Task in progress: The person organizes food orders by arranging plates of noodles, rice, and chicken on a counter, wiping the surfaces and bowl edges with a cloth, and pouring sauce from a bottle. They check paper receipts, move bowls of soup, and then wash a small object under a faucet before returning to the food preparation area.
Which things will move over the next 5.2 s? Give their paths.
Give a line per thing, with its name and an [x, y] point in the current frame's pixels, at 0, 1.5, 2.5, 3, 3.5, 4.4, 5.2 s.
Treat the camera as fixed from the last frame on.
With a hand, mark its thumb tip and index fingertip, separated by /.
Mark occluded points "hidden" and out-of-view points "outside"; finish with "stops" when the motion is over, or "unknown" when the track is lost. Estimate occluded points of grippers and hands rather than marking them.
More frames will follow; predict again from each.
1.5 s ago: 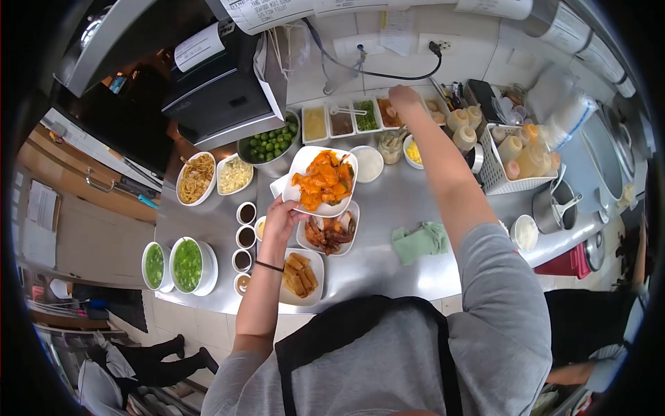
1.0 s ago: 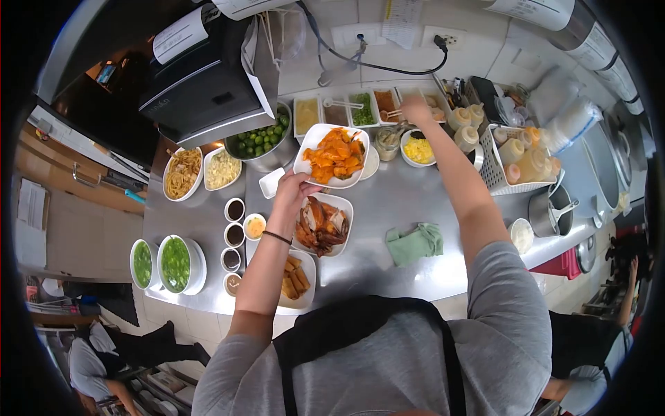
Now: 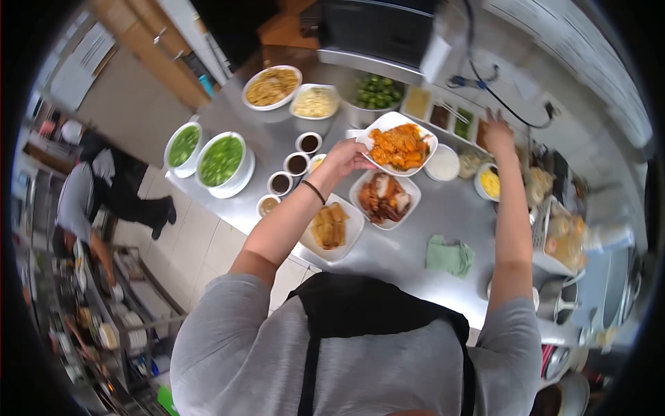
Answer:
square white plate of orange chicken: [399, 145] [284, 50] [328, 73] stops
printed order ticket: hidden hidden hidden [634, 119] [634, 119] [646, 155] hidden
left hand: [367, 145]/[370, 142] [270, 58]/[272, 56] [285, 49]/[286, 46] [497, 239]/[504, 242] [514, 253]/[531, 228] [637, 147]/[636, 137] [625, 139]/[625, 135]
right hand: [489, 124]/[490, 107] [483, 262]/[485, 255] [494, 270]/[497, 274] [507, 260]/[508, 254] [595, 264]/[591, 232] unknown

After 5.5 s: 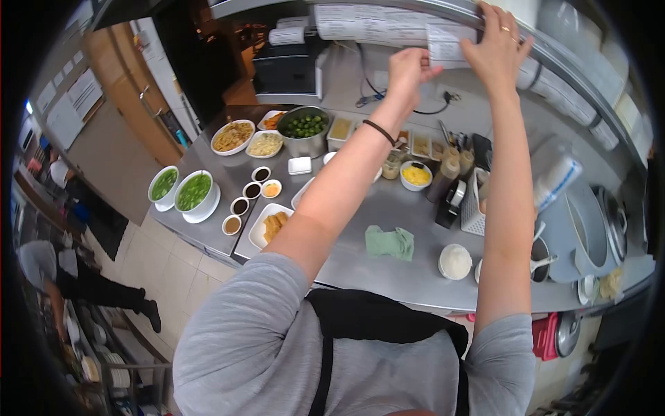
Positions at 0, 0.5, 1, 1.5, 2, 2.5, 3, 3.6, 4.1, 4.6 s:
printed order ticket: [450, 45] [438, 30] [438, 30] hidden hidden hidden hidden hidden hidden hidden
white paper receipt: [287, 35] [288, 37] [280, 109] [588, 122] [604, 145] hidden hidden hidden hidden hidden
small paper order slip: hidden hidden [279, 75] [436, 173] [476, 227] [542, 229] [559, 341] hidden hidden hidden
left hand: [423, 48]/[428, 49] [272, 115]/[272, 107] [269, 85]/[259, 69] [426, 175]/[426, 143] [465, 225]/[466, 200] [525, 239]/[524, 194] [556, 349]/[571, 326] unknown
right hand: [481, 36]/[490, 7] [283, 41]/[297, 25] [288, 119]/[279, 108] [592, 148]/[597, 133] [612, 161]/[613, 144] [540, 241]/[547, 221] [515, 389]/[526, 381] unknown

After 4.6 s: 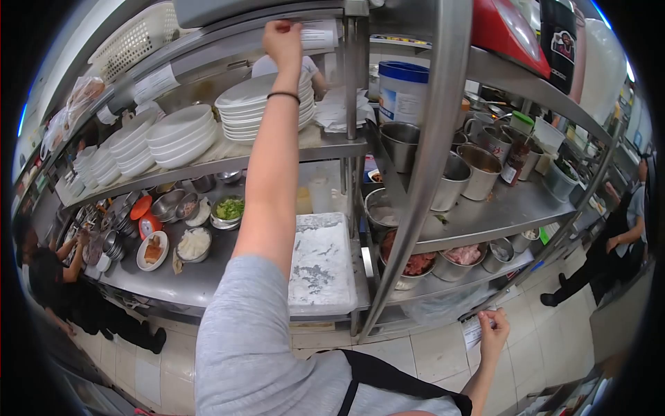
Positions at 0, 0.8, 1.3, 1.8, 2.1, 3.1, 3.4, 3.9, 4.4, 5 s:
small paper order slip: [318, 34] hidden hidden hidden [529, 104] [324, 37] [318, 38] [314, 35] [311, 21] [201, 138]
small paper order slip: [473, 331] [567, 347] [625, 283] [590, 285] [584, 274] [470, 296] [330, 298] [295, 88] [306, 39] [310, 42]
left hand: [297, 23]/[288, 22] [552, 334]/[554, 331] [612, 257]/[611, 256] [581, 224]/[578, 220] [503, 173]/[490, 169] [306, 45]/[304, 30] [300, 41]/[304, 28] [301, 27]/[302, 19] [302, 21]/[302, 16] [205, 137]/[200, 127]
right hand: [479, 314]/[483, 314] [564, 348]/[564, 344] [619, 296]/[622, 289] [588, 295]/[589, 288] [583, 282]/[583, 275] [484, 297]/[479, 292] [356, 297]/[343, 291] [317, 101]/[310, 88] [321, 34]/[316, 24] [310, 108]/[309, 96]

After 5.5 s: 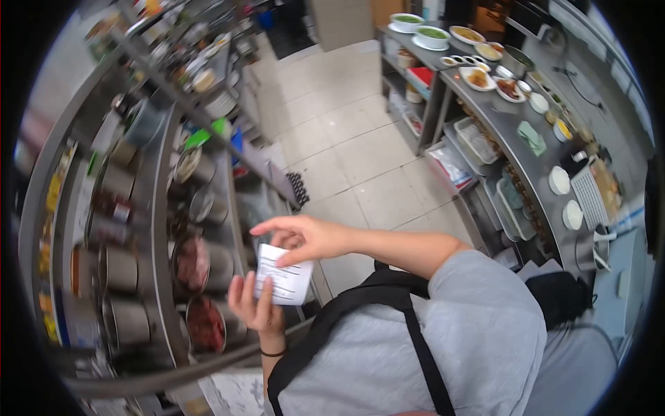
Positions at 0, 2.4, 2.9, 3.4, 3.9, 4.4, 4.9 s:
green cloth: [532, 137] [481, 95] [498, 104] [545, 139] stops
square white plate of spring rolls: [477, 78] [477, 78] [477, 78] [490, 94] [526, 116] stops
squeeze bottle of dark sauce: hidden [579, 139] [579, 139] [579, 139] [584, 127] [486, 35] [465, 30]
left hand: [264, 293]/[268, 277] outside [464, 65]/[460, 69] [479, 80]/[483, 83] [514, 104]/[514, 106] [415, 93]/[410, 95] [349, 96]/[347, 100]
right hand: [281, 258]/[254, 231] [486, 107]/[486, 99] [488, 106]/[492, 100] [555, 122]/[566, 127] [576, 121]/[586, 128] [485, 37]/[488, 27] [457, 28]/[454, 24]

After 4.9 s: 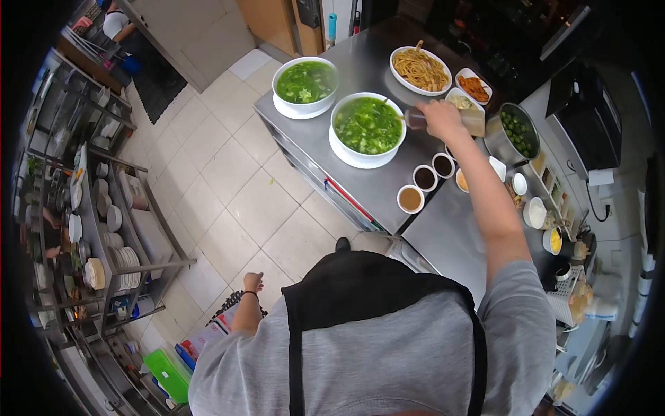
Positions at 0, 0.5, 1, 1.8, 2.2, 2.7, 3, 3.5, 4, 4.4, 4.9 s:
green cloth: [530, 294] [530, 294] [530, 294] [530, 294] [533, 297] [495, 141] [405, 110] [403, 99] [388, 180] [380, 144] [347, 166]
squeeze bottle of dark sauce: [445, 121] [367, 80] [401, 102] [578, 262] [574, 254] [574, 254] hidden hidden hidden hidden hidden
left hand: [262, 270]/[262, 276] [266, 246]/[266, 250] [274, 248]/[272, 253] [336, 238]/[333, 239] [316, 225]/[310, 226] [309, 126]/[310, 127] [332, 119]/[333, 114] [334, 119]/[335, 112] [337, 112]/[338, 104] [340, 115]/[352, 109] [341, 114]/[348, 111]
right hand: [430, 122]/[419, 106] [353, 81]/[343, 67] [389, 94]/[402, 67] [576, 257]/[581, 265] [533, 297]/[538, 293] [497, 130]/[506, 127] [394, 104]/[392, 101] [416, 107]/[416, 100] [394, 177]/[401, 172] [385, 150]/[395, 143] [340, 172]/[349, 164]

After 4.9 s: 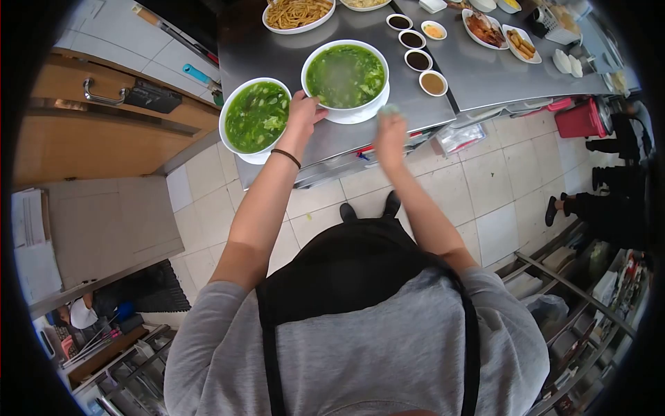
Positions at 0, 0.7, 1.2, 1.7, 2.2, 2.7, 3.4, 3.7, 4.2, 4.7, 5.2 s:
green cloth: [389, 114] [398, 105] [403, 114] [327, 148] [291, 86] [206, 123] [217, 90] [200, 73] [208, 111] [207, 116] [254, 74]
left hand: [318, 95]/[316, 88] [337, 109]/[324, 91] [325, 101]/[324, 94] [326, 99]/[320, 94] [210, 156]/[207, 148] [221, 134]/[228, 134] [221, 134]/[226, 133] [222, 133]/[227, 133] [220, 135]/[211, 135] [220, 135]/[207, 132] [220, 134]/[205, 130]
right hand: [377, 130]/[375, 116] [379, 110]/[388, 93] [392, 121]/[394, 103] [341, 147]/[330, 132] [307, 76]/[293, 64] [212, 120]/[210, 121] [214, 87]/[211, 90] [193, 63]/[186, 64] [211, 105]/[205, 101] [221, 113]/[217, 113] [247, 78]/[248, 74]

